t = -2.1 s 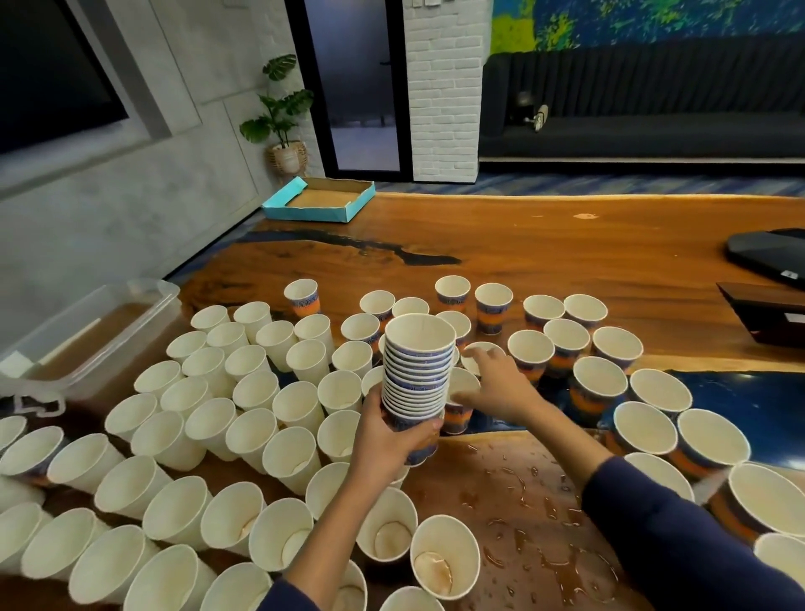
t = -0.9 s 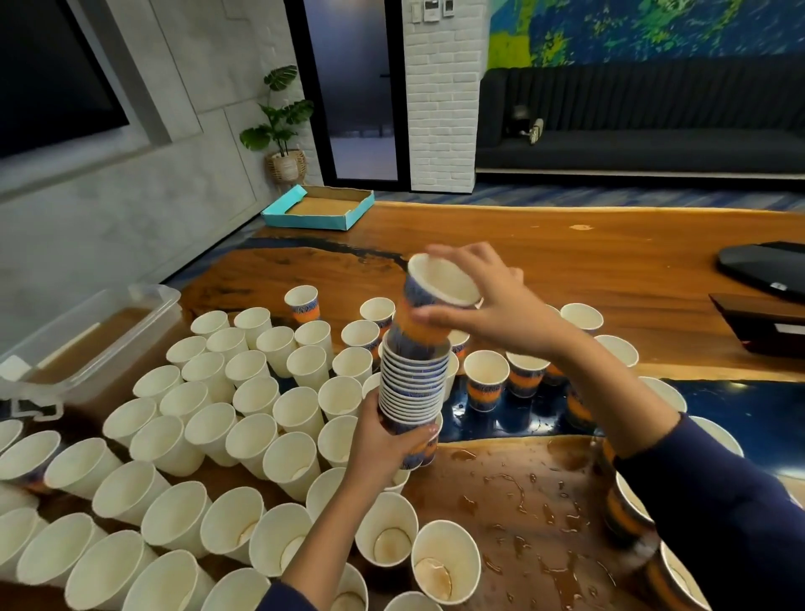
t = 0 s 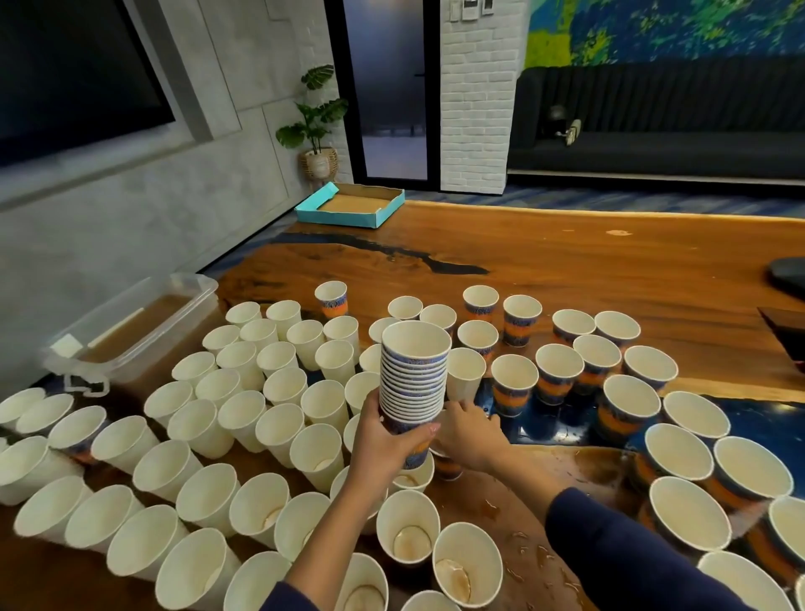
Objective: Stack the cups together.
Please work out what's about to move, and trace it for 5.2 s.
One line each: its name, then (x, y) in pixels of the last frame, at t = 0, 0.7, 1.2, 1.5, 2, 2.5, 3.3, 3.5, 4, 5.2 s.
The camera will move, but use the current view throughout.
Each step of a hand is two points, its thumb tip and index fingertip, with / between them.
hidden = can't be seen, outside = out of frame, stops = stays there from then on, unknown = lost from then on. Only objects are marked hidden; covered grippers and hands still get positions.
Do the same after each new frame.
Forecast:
stack of blue and orange paper cups: (413, 384) (427, 392) (441, 387) (441, 375) (446, 378) (480, 381) (490, 371) (490, 375) (486, 378) (461, 408)
blue and orange paper cup: (447, 454) (486, 251) hidden hidden hidden hidden hidden hidden hidden hidden
blue and orange paper cup: (513, 383) (513, 383) (513, 383) (509, 382) (519, 318) (513, 287) hidden hidden hidden hidden
blue and orange paper cup: (557, 373) (557, 373) (557, 373) (557, 373) (557, 373) (557, 373) (551, 371) (544, 380) (525, 389) hidden
left hand: (437, 422)/(392, 376) (448, 428)/(408, 382) (461, 424)/(421, 376) (459, 418)/(418, 370) (463, 417)/(422, 370) (493, 415)/(454, 368) (503, 409)/(465, 362) (501, 415)/(465, 366) (497, 418)/(461, 371) (484, 467)/(433, 402)
right hand: (430, 438)/(441, 402) (525, 242)/(518, 214) (503, 263)/(514, 254) (493, 386)/(512, 337) (502, 301)/(514, 273) (515, 272)/(512, 218) (541, 379)/(549, 334) (545, 385)/(547, 337) (503, 404)/(520, 346) (525, 356)/(513, 308)

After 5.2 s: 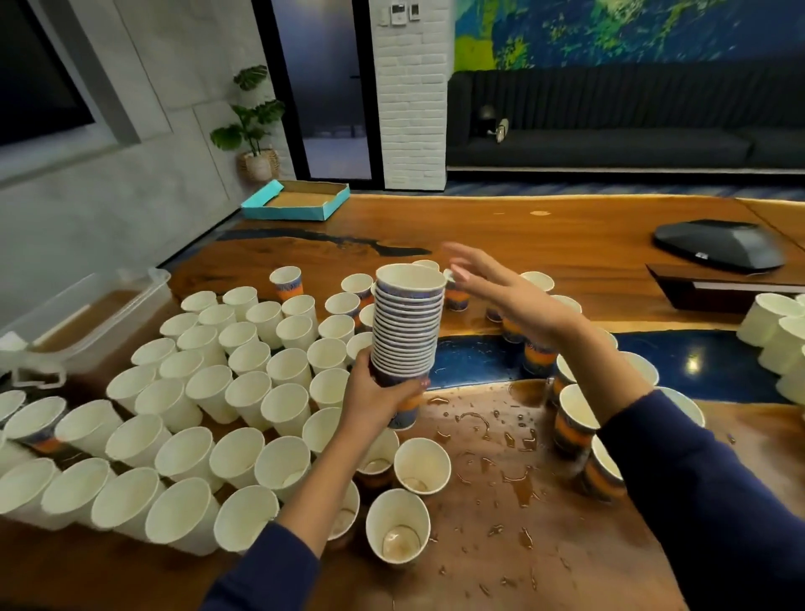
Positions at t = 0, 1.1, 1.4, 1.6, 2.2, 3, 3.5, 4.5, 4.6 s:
stack of blue and orange paper cups: (406, 338) (381, 359) (396, 363) (397, 363) (378, 362) (395, 379) (426, 384) (464, 379) (463, 383)
blue and orange paper cup: (421, 469) (458, 382) (467, 236) (423, 271) hidden hidden hidden hidden hidden
blue and orange paper cup: (398, 528) (398, 528) (398, 528) (398, 528) (398, 528) (467, 419) (491, 266) hidden hidden
left hand: (427, 378)/(385, 339) (402, 398)/(360, 356) (412, 407)/(372, 362) (411, 404)/(372, 357) (399, 410)/(355, 365) (417, 426)/(372, 380) (445, 434)/(403, 381) (470, 437)/(435, 375) (470, 441)/(437, 381)
right hand: (444, 273)/(438, 247) (449, 404)/(459, 348) (463, 238)/(487, 199) (416, 274)/(433, 222) (417, 535)/(421, 437) (454, 443)/(468, 372) (470, 263)/(512, 197) (522, 311)/(532, 278) (539, 319)/(546, 292)

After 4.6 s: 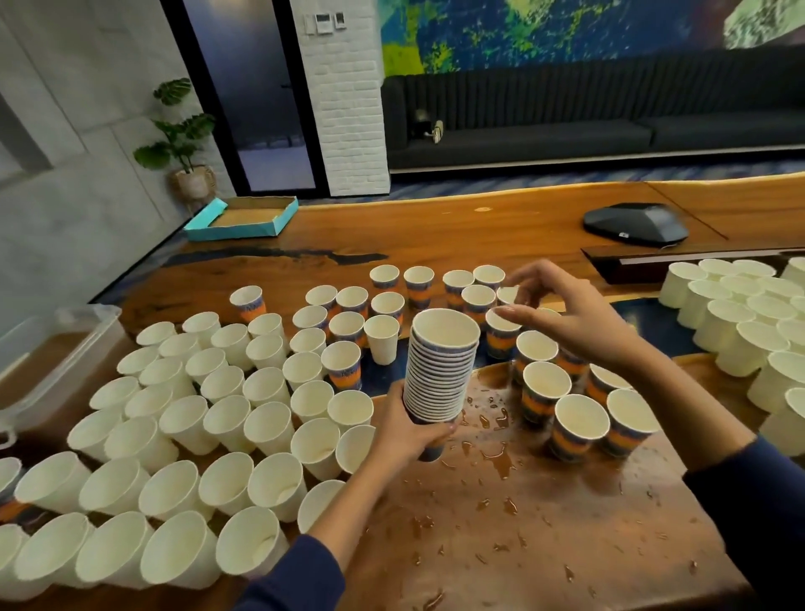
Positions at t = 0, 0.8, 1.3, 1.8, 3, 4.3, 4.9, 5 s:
stack of blue and orange paper cups: (439, 375) (482, 404) (494, 411) (482, 389) (470, 380) (470, 376) (475, 369) (475, 369)
blue and orange paper cup: (577, 426) (574, 398) (541, 337) hidden hidden hidden hidden hidden
blue and orange paper cup: (535, 353) (535, 353) (535, 353) (535, 353) (533, 357) (504, 263) hidden hidden
left hand: (452, 426)/(415, 378) (520, 442)/(470, 407) (526, 442)/(484, 411) (510, 426)/(483, 399) (503, 418)/(468, 392) (501, 414)/(469, 392) (507, 406)/(472, 385) (506, 406)/(471, 385)
right hand: (500, 309)/(503, 285) (560, 410)/(545, 358) (519, 366)/(496, 292) (531, 398)/(527, 345) (519, 336)/(526, 297) (514, 268)/(528, 220) (544, 325)/(556, 289) (551, 350)/(569, 310)

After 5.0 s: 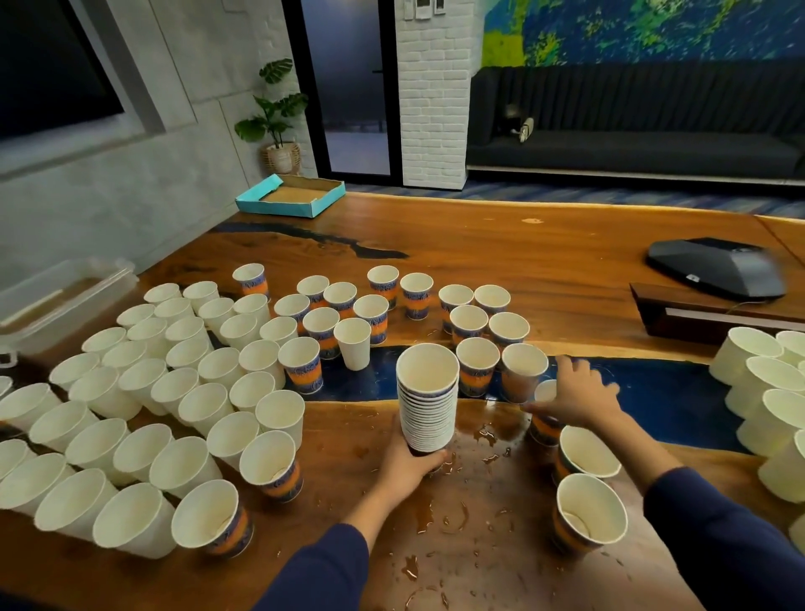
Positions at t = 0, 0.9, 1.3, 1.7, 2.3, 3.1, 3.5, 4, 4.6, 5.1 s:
stack of blue and orange paper cups: (428, 401) (427, 402) (430, 402) (431, 406) (433, 412) (430, 438) (427, 450) (410, 401) (414, 376) (415, 376)
blue and orange paper cup: (548, 413) (433, 372) hidden hidden hidden hidden hidden hidden hidden hidden
blue and orange paper cup: (586, 455) (586, 455) (587, 455) (569, 405) (438, 393) hidden hidden hidden hidden hidden
blue and orange paper cup: (587, 514) (587, 514) (587, 514) (587, 514) (587, 514) (516, 381) (429, 399) hidden hidden hidden
blue and orange paper cup: (522, 372) (522, 372) (522, 372) (522, 372) (522, 372) hidden hidden (519, 372) (530, 351) (417, 271)
left hand: (447, 452)/(422, 416) (451, 456)/(421, 418) (452, 456)/(423, 418) (455, 460)/(423, 420) (457, 469)/(422, 425) (452, 506)/(421, 454) (451, 509)/(416, 455) (431, 461)/(406, 425) (433, 426)/(407, 386) (435, 422)/(403, 382)
right hand: (517, 403)/(559, 359) (423, 385)/(445, 294) (544, 448)/(578, 398) (542, 402)/(571, 360) (444, 378)/(463, 298) (490, 396)/(512, 334) (390, 429)/(394, 326) (507, 377)/(535, 327) (501, 336)/(537, 301) (392, 271)/(407, 215)

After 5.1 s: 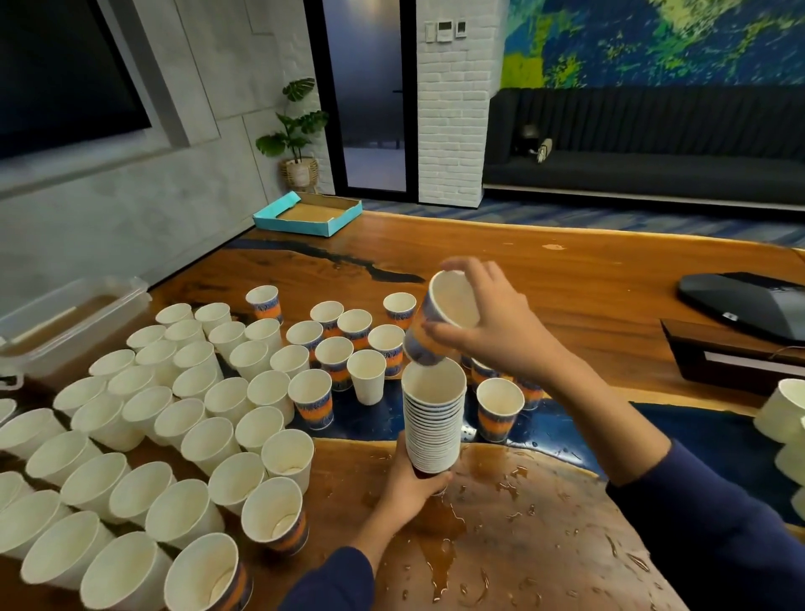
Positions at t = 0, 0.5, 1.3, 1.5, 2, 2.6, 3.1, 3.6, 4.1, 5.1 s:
stack of blue and orange paper cups: (433, 420) (433, 410) (439, 400) (440, 404) (446, 383) (448, 375) (446, 383) (446, 370) stops
blue and orange paper cup: (498, 408) (496, 408) (486, 284) (451, 335) hidden hidden hidden hidden hidden hidden
blue and orange paper cup: (530, 392) (530, 392) (530, 392) (529, 386) (528, 373) (533, 350) (453, 300) hidden hidden hidden
blue and orange paper cup: (489, 364) (489, 364) (489, 364) (489, 364) (489, 364) (489, 364) (489, 364) (487, 360) (487, 362) (459, 258)
left hand: (454, 474)/(420, 425) (453, 466)/(423, 421) (457, 454)/(425, 410) (460, 453)/(425, 407) (464, 435)/(436, 393) (466, 425)/(436, 384) (466, 425)/(435, 384) (463, 419)/(433, 381) stops
right hand: (418, 322)/(435, 259) (475, 390)/(510, 350) (470, 274)/(520, 223) (430, 332)/(456, 263) (513, 367)/(542, 331) (513, 337)/(548, 308) (435, 304)/(435, 258) (470, 355)/(499, 327) (473, 361)/(502, 331) (466, 271)/(471, 275)

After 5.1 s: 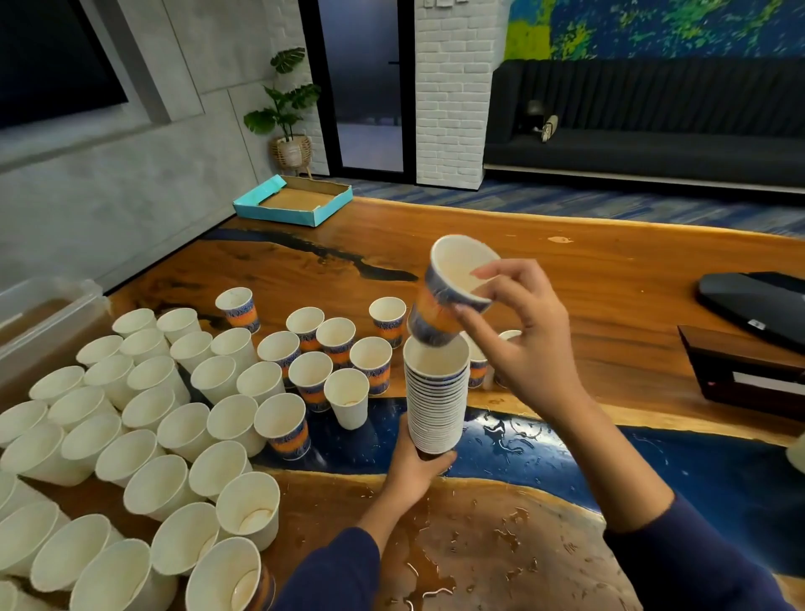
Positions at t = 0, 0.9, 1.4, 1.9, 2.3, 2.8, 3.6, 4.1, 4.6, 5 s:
stack of blue and orange paper cups: (435, 397) (429, 372) (433, 370) (426, 363) (413, 360) (397, 360) (404, 362) (452, 383) (468, 409) (480, 400)
blue and orange paper cup: (509, 343) (505, 354) (511, 292) (419, 307) hidden hidden hidden hidden hidden hidden
blue and orange paper cup: (477, 362) (477, 362) (477, 362) (477, 362) (473, 355) (443, 284) hidden hidden hidden hidden
blue and orange paper cup: (426, 328) (426, 328) (426, 328) (426, 328) (426, 328) (426, 328) (444, 299) (454, 326) hidden hidden
left hand: (455, 454)/(418, 404) (447, 424)/(412, 382) (459, 415)/(408, 368) (449, 410)/(407, 371) (437, 398)/(398, 363) (425, 393)/(387, 362) (430, 394)/(393, 365) (478, 433)/(438, 389) (463, 465)/(446, 397) (339, 346)/(344, 329)
right hand: (460, 305)/(466, 307) (490, 364)/(507, 326) (495, 298)/(534, 253) (427, 301)/(442, 235) (464, 366)/(471, 353) (443, 302)/(447, 296) (461, 312)/(456, 304) (465, 337)/(458, 332) (455, 332)/(444, 317) (367, 360)/(363, 334)

